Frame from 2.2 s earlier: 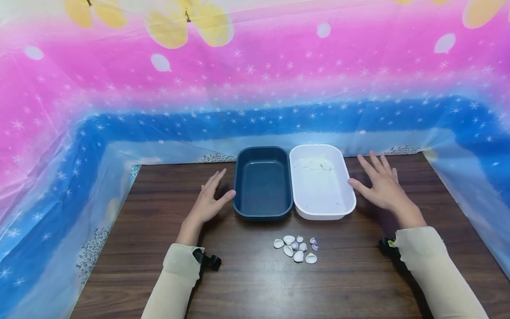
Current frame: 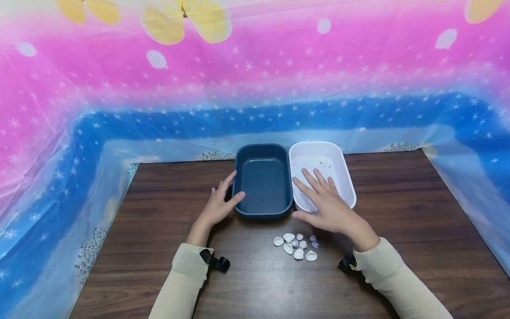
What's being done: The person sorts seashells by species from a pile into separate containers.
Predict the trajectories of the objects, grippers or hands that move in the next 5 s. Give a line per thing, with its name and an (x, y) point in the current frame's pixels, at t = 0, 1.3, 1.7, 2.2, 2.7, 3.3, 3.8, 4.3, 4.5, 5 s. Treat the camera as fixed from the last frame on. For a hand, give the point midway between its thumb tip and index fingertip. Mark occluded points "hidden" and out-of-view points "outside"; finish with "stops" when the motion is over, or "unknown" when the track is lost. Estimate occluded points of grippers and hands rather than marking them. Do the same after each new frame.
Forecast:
small white seashell: (278, 241) (278, 241) (278, 241) (279, 241) (276, 240) (272, 220) (270, 205) (256, 195) (253, 192) (252, 189)
right hand: (287, 194) (268, 238) (270, 241) (271, 240) (269, 239) (263, 219) (262, 206) (249, 196) (247, 192) (242, 186)

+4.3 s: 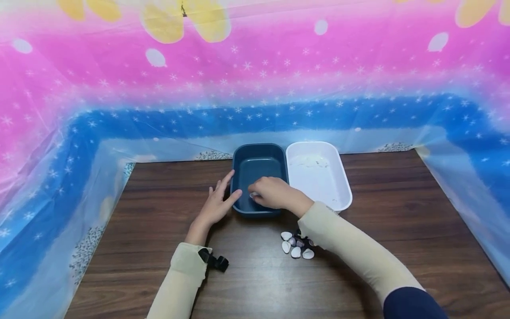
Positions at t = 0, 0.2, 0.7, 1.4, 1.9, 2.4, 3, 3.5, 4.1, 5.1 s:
small white seashell: (253, 194) (250, 191) (250, 188) (249, 183) stops
right hand: (246, 195) (244, 191) (239, 185) (243, 177) (260, 182) (277, 187) (284, 203) (281, 224) (281, 240) (279, 250)

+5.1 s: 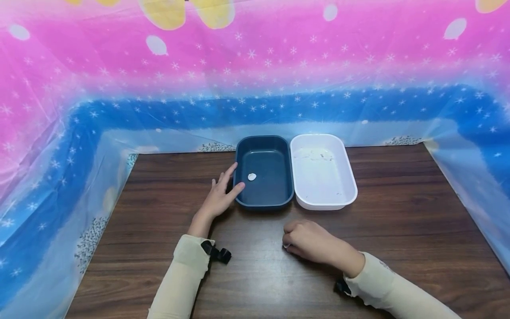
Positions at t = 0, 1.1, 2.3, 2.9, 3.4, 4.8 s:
oval white seashell: (286, 244) (280, 239) (268, 184) (262, 178) stops
right hand: (282, 244) (272, 236) (261, 183) (255, 179) (253, 175) (266, 204)

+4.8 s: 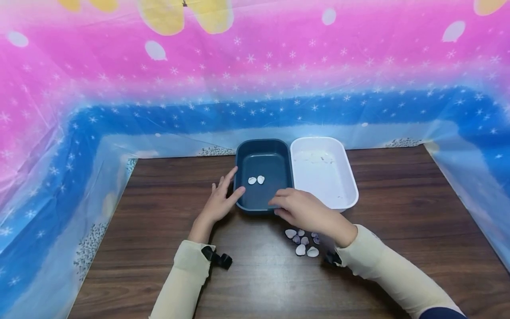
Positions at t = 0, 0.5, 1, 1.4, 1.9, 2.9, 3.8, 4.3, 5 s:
triangular white seashell: (290, 233) (290, 233) (290, 233) (289, 234) (288, 233) (284, 221) (279, 200) (276, 190) (271, 182)
right hand: (267, 207) (272, 222) (278, 231) (280, 233) (279, 233) (274, 223) (268, 202) (266, 191) (262, 183)

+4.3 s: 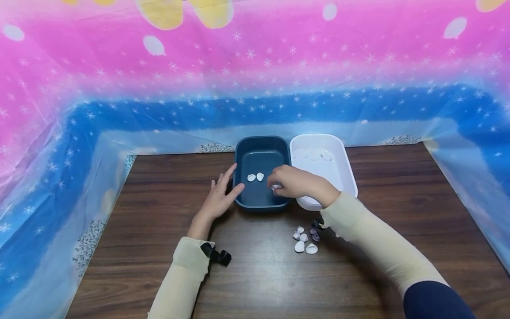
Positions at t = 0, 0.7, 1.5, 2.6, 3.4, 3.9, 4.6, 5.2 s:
triangular white seashell: (276, 187) (270, 179) stops
rounded white seashell: (300, 246) (300, 246) (300, 246) (300, 246) (300, 246) (299, 247) (296, 248) (288, 240)
right hand: (265, 189) (261, 180) (263, 178) (281, 197) (287, 237) (288, 244) (284, 246) (277, 239)

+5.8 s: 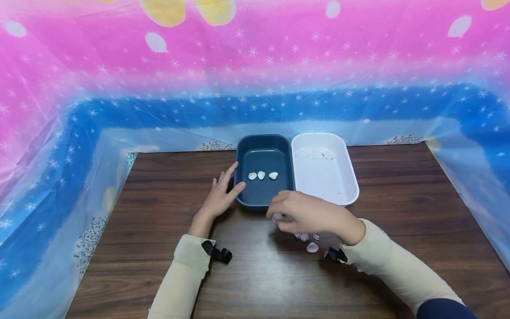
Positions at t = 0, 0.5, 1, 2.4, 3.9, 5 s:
rounded white seashell: (277, 217) (265, 193) (256, 185) stops
wide white seashell: (312, 247) (312, 247) (312, 247) (312, 247) (310, 251) (292, 222)
right hand: (267, 218) (254, 196) (246, 187) (257, 183) (301, 248) (284, 222)

